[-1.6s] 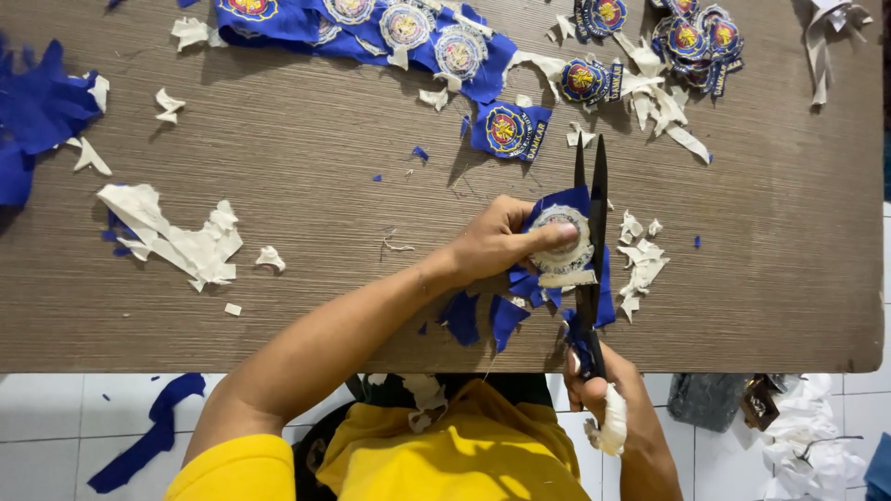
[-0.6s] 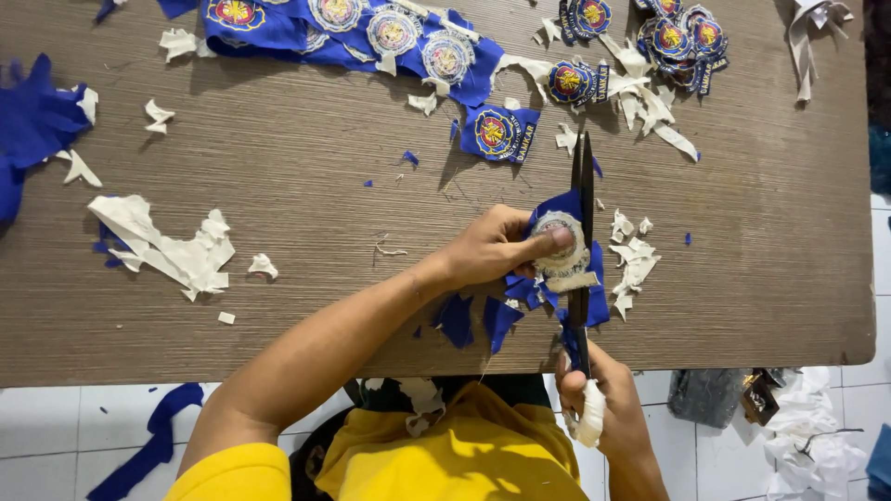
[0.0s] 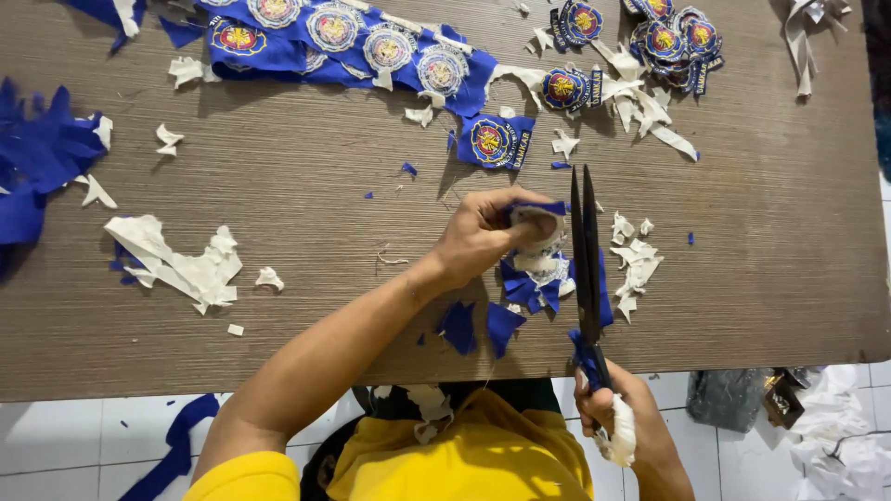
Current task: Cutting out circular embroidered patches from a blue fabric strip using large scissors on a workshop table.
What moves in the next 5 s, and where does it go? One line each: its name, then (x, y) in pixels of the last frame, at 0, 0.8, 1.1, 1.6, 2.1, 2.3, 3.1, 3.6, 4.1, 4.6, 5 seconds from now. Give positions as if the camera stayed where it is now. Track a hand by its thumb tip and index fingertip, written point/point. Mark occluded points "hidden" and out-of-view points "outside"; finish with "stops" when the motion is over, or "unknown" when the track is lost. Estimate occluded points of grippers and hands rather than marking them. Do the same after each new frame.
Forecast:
large black scissors: (590, 320) (587, 326) (589, 321) (581, 312) (581, 310) (583, 309) (579, 305) (581, 309) (582, 308) (585, 313) (587, 324)
round embroidered patch with white backing: (535, 227) (542, 220) (544, 226) (542, 221) (541, 223) (542, 224) (541, 223) (536, 220) (545, 246) (535, 248) (528, 252)
left hand: (545, 230)/(555, 208) (554, 228)/(551, 201) (552, 239)/(551, 197) (553, 232)/(546, 199) (553, 231)/(543, 197) (553, 232)/(546, 200) (554, 232)/(541, 200) (550, 228)/(546, 193) (556, 244)/(555, 243) (554, 246)/(554, 243) (548, 258)/(537, 256)
right hand: (595, 385)/(580, 390) (611, 404)/(577, 398) (615, 401)/(580, 393) (594, 390)/(574, 389) (607, 395)/(575, 389) (608, 396)/(577, 389) (589, 382)/(576, 386) (587, 385)/(580, 389) (598, 389)/(577, 384) (600, 394)/(584, 392) (589, 390)/(588, 398)

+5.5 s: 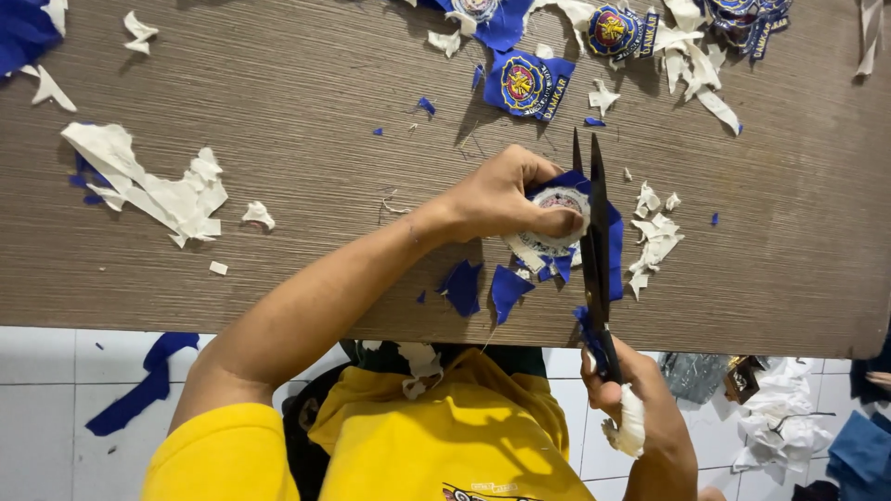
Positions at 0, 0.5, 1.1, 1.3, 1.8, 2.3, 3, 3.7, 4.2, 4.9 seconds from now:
round embroidered patch with white backing: (557, 217) (557, 219) (559, 215) (561, 222) (566, 228) (557, 223) (546, 218) (564, 236) (569, 231) (558, 220)
left hand: (586, 226)/(547, 226) (584, 226)/(563, 229) (582, 204)/(531, 207) (582, 218)/(536, 220) (588, 216)/(536, 215) (580, 222)/(545, 225) (565, 215)/(551, 219) (589, 226)/(534, 230) (590, 228)/(549, 224) (587, 228)/(603, 186)
right hand: (615, 386)/(586, 374) (612, 386)/(589, 376) (611, 373)/(589, 374) (613, 386)/(586, 369) (603, 375)/(580, 368) (612, 387)/(588, 376) (604, 388)/(598, 386) (620, 386)/(585, 369) (597, 362)/(587, 373) (590, 352)/(589, 373)

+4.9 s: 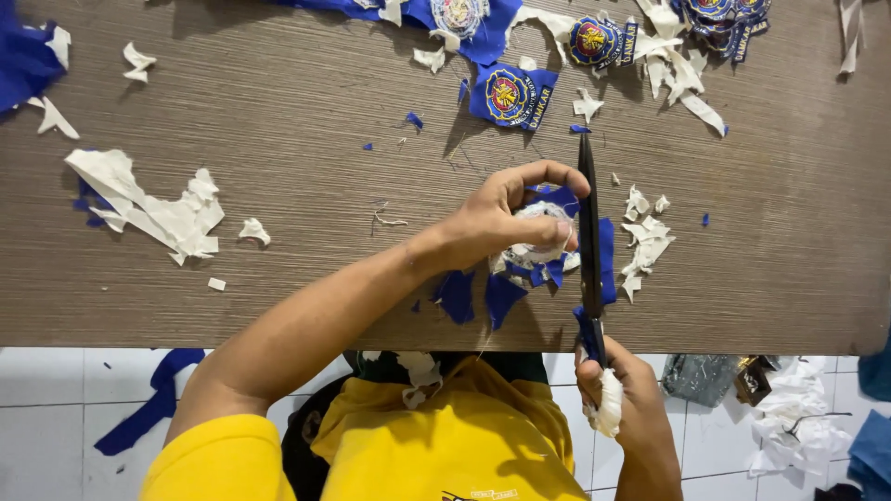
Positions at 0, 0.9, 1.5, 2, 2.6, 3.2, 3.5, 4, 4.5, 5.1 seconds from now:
large black scissors: (592, 295) (629, 290) (633, 282) (643, 283) (615, 281) (611, 275) (612, 267) stops
round embroidered patch with white backing: (542, 227) (550, 201) (546, 193) (548, 181) (546, 203) (547, 193) (543, 168) (527, 141) (493, 145) (472, 160)
left hand: (570, 234)/(584, 193) (566, 208)/(563, 180) (561, 200)/(565, 142) (559, 174)/(556, 164) (570, 218)/(568, 173) (568, 197)/(580, 168) (551, 184)/(565, 145) (531, 148)/(537, 135) (498, 172)/(493, 145) (437, 99)/(469, 174)
right hand: (583, 356)/(583, 378) (578, 364)/(637, 382) (589, 333)/(647, 371) (623, 351)/(616, 346) (579, 331)/(628, 351) (579, 326)/(623, 343) (581, 321)/(628, 347) (579, 321)/(632, 345) (577, 322)/(622, 335) (578, 321)/(623, 338)

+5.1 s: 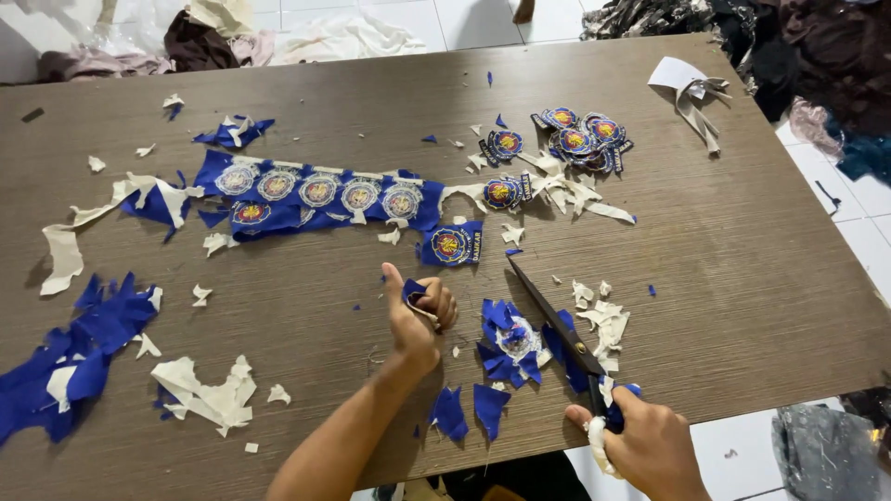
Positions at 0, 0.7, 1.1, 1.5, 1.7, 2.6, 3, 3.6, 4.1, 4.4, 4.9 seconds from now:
large black scissors: (585, 356) (584, 359) (584, 359) (586, 355) (585, 356) (591, 372) (561, 375) (566, 391) (576, 393) stops
round embroidered patch with white backing: (420, 302) (473, 279) (465, 280) (474, 288) (470, 284) (484, 283) (455, 261) (453, 267) (467, 265) (469, 263) (472, 271)
left hand: (384, 269)/(422, 312) (476, 287)/(475, 275) (455, 274)/(479, 265) (479, 288)/(486, 280) (480, 297)/(469, 262) (495, 308)/(491, 285) (468, 276)/(469, 264) (471, 281)/(472, 272) (464, 278)/(476, 278) (472, 284)/(476, 280) (473, 290)/(463, 255)
right hand: (575, 416)/(625, 424) (571, 418)/(621, 422) (573, 415)/(624, 427) (571, 418)/(621, 422) (571, 419)/(623, 426) (585, 417)/(580, 439) (575, 411)/(563, 433) (571, 442)/(566, 457) (582, 446)/(576, 460) (610, 462)/(572, 468) (597, 457)/(570, 469)

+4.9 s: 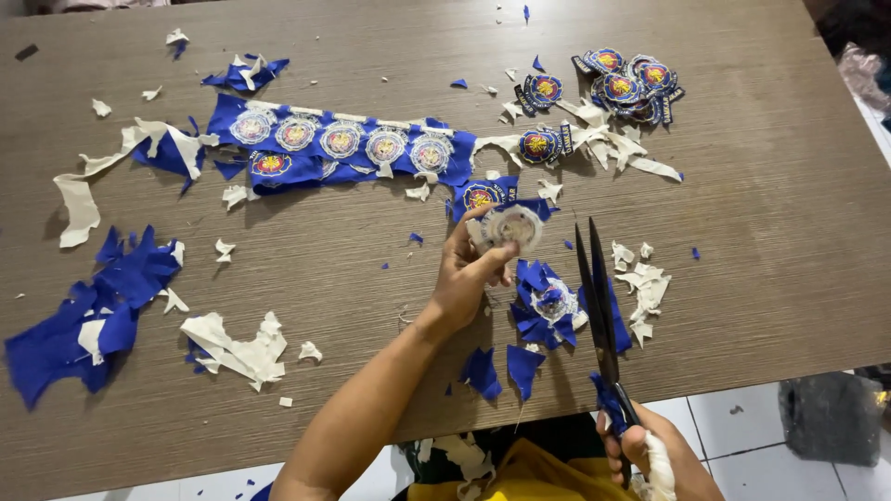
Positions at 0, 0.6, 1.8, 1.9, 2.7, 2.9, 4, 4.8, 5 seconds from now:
large black scissors: (607, 359) (594, 365) (591, 348) (590, 347) (591, 346) (593, 347) (594, 353) (601, 361) (598, 362)
round embroidered patch with white backing: (511, 230) (530, 243) (536, 262) (537, 262) (541, 281) (540, 283) (546, 279) (538, 283) (534, 281)
left hand: (512, 250)/(501, 213) (533, 267)/(525, 226) (544, 286)/(538, 255) (545, 288)/(537, 254) (550, 293)/(548, 297) (550, 294)/(550, 295) (551, 297)/(558, 293) (546, 298)/(540, 297) (542, 304)/(540, 294)
right hand: (633, 420)/(598, 428) (611, 434)/(586, 420) (605, 391)/(597, 416) (602, 397)/(596, 424) (608, 412)/(592, 427) (611, 424)/(594, 425) (617, 439)/(594, 433) (606, 423)/(611, 439) (622, 451)/(612, 446)

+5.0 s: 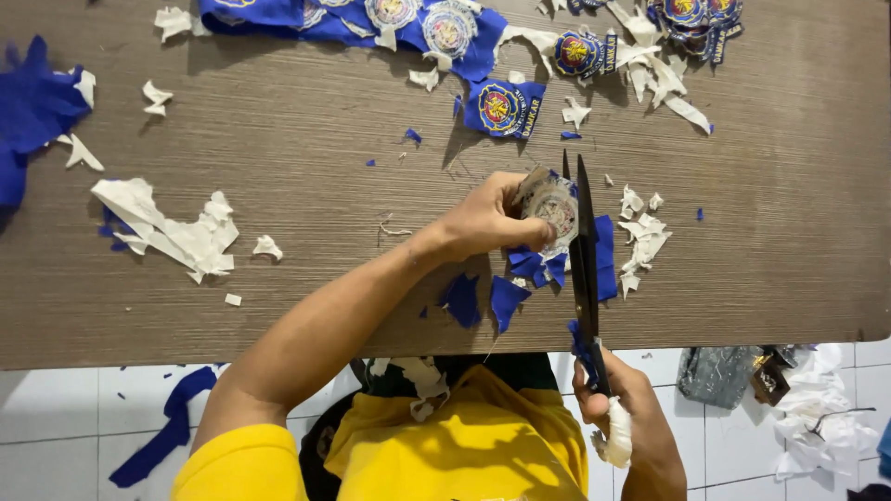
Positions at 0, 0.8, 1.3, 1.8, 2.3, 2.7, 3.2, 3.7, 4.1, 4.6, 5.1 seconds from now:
round embroidered patch with white backing: (551, 210) (553, 222) (560, 228) (558, 224) (551, 216) (552, 219) (556, 226) (565, 236) (559, 232) (547, 200) (547, 175)
left hand: (556, 237)/(554, 225) (564, 230)/(537, 231) (571, 233)/(546, 241) (568, 231)/(553, 234) (565, 229)/(550, 234) (569, 223)/(550, 234) (574, 227)/(527, 240) (578, 234)/(539, 252) (574, 230)/(536, 243) (565, 222)/(575, 206) (551, 197)/(559, 169)
right hand: (597, 394)/(577, 385) (599, 394)/(569, 374) (599, 397)/(564, 376) (594, 361)/(570, 370) (595, 394)/(573, 381) (588, 357)/(573, 379) (599, 395)/(572, 377) (593, 393)/(563, 376) (587, 387)/(569, 373) (603, 390)/(576, 373) (616, 408)/(577, 385)

